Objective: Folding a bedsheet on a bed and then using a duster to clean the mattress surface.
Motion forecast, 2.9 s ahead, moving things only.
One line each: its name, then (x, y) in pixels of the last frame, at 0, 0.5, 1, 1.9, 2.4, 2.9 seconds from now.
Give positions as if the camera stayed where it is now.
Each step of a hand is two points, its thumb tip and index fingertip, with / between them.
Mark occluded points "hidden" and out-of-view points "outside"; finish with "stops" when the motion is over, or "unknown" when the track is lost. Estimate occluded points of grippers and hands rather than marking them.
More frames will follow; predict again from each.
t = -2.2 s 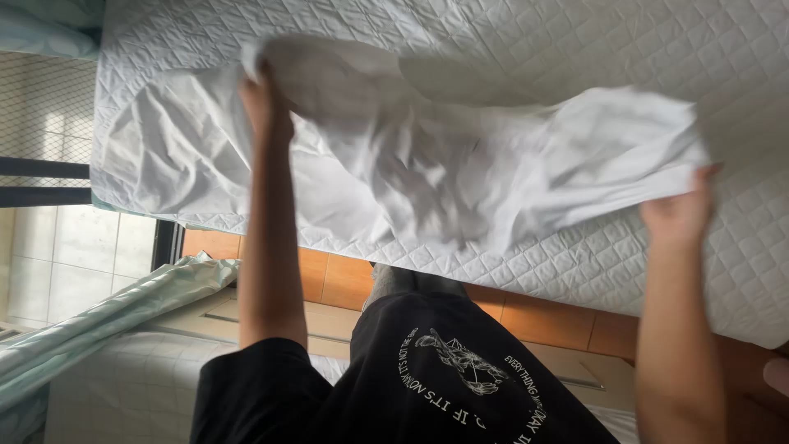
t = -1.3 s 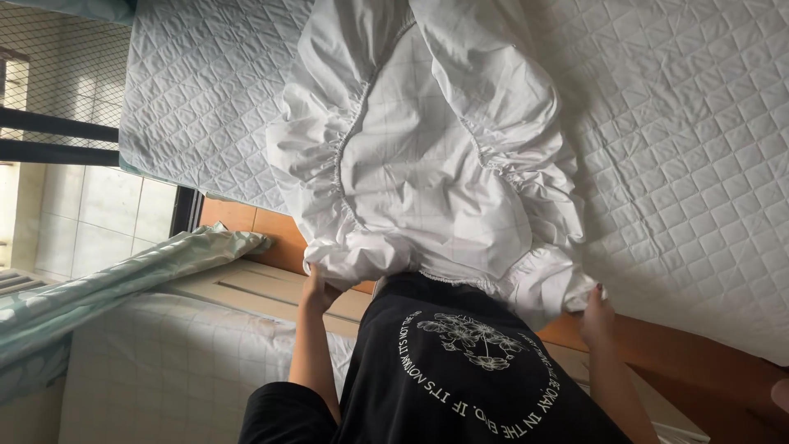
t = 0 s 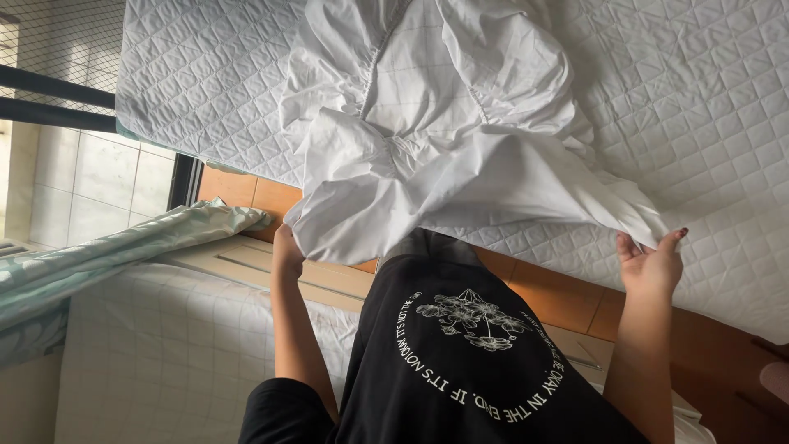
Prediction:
white fitted bedsheet: (438, 130) (454, 182) (455, 158) (456, 184) (453, 184) (448, 183)
left hand: (315, 224)/(310, 214) (194, 307)/(208, 292) (247, 233)/(251, 244) (287, 291)/(275, 285) (346, 281)/(318, 247) (335, 296)/(336, 280)

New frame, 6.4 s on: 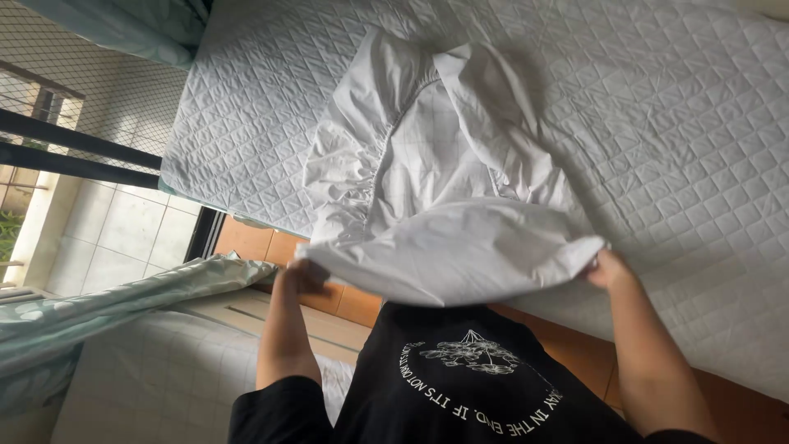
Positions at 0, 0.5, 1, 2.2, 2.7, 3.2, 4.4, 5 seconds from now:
white fitted bedsheet: (444, 185) (434, 170) (414, 136) (448, 181) (440, 180) (425, 177) (358, 152) (356, 146)

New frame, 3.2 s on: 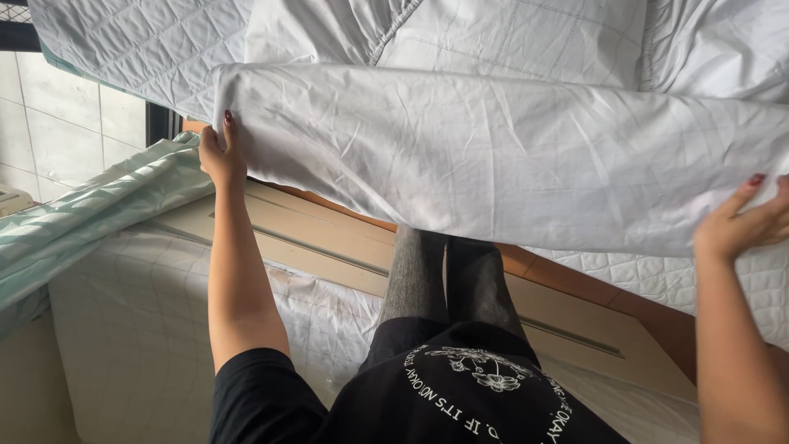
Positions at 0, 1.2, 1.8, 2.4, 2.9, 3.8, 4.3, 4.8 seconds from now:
white fitted bedsheet: (505, 117) (396, 66) (395, 60) (399, 63) (420, 68) (482, 94) (567, 103) (624, 94)
left hand: (228, 117)/(226, 142) (242, 199)/(235, 195) (232, 55)/(223, 66) (181, 41)/(191, 51) (232, 68)/(235, 74) (194, 63)/(220, 93) (503, 89)/(498, 61) (586, 90)/(576, 92)
right hand: (750, 181)/(780, 182) (234, 67)/(240, 56) (265, 75)/(273, 58) (276, 81)/(286, 44) (298, 54)/(301, 35) (529, 138)/(537, 129) outside outside

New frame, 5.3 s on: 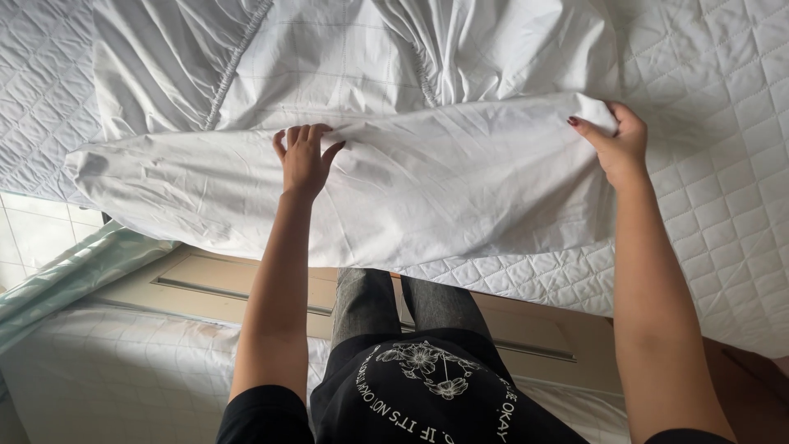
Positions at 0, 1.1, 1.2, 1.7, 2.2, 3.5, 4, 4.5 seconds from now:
white fitted bedsheet: (364, 133) (336, 158) (331, 160) (325, 187) (297, 239) (314, 154) (325, 184) (321, 179)
left hand: (341, 145)/(327, 130) (195, 255)/(225, 235) (172, 257)/(203, 244) (142, 291)/(155, 280) (39, 338)/(37, 324) (144, 220)/(154, 209) (177, 240)/(135, 251) (345, 189)/(332, 179)
right hand: (575, 122)/(591, 103) (477, 231)/(483, 228) (470, 236)/(473, 225) (498, 277)/(499, 267) (565, 320)/(594, 309) (534, 176)/(557, 172) (525, 243)/(580, 259) (480, 191)/(506, 153)

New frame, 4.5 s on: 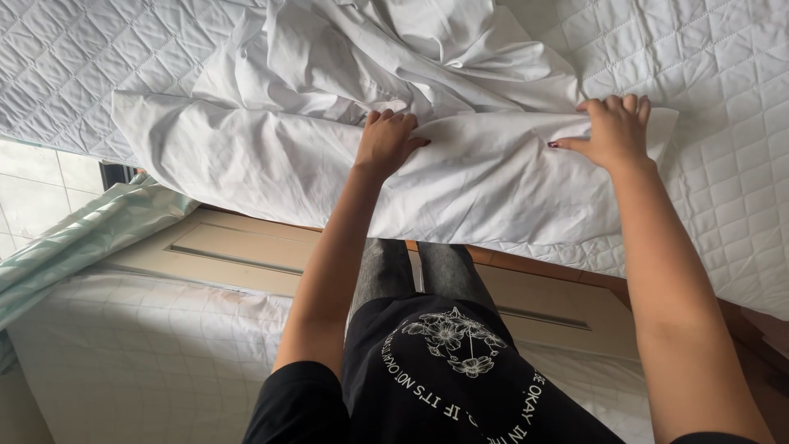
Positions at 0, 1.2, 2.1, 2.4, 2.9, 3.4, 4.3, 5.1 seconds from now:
white fitted bedsheet: (401, 130) (409, 127) (377, 99) outside (448, 115) (438, 132) (452, 110) (473, 100)
left hand: (426, 141)/(410, 130) (292, 218)/(311, 221) (118, 134)/(129, 114) outside (205, 156)/(204, 140) (223, 180)/(195, 200) outside outside
right hand: (554, 149)/(584, 110) (569, 191)/(553, 186) (649, 160)/(633, 137) unknown

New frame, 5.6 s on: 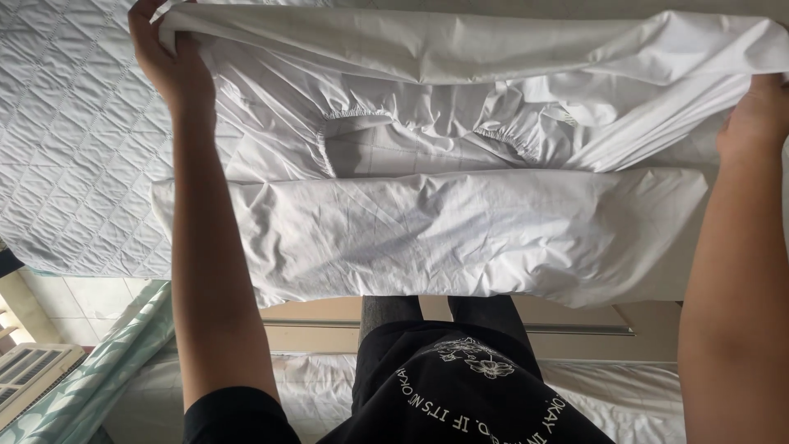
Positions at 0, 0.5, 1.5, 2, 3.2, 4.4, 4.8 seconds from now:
white fitted bedsheet: (450, 166) (439, 196) (438, 261) (424, 243) (388, 279) (416, 252) (414, 276)
left hand: (181, 35)/(168, 3) (158, 228)/(142, 203) (171, 284)/(189, 280) (256, 312)/(258, 304) (171, 266)/(187, 256) (265, 344)/(271, 334) (275, 375)/(281, 348)
right hand: (759, 44)/(754, 32) (741, 289)/(743, 268) (717, 310)/(728, 297) (634, 309)/(646, 297) (544, 272)/(557, 270) (584, 326)/(584, 320) (617, 364)/(592, 324)

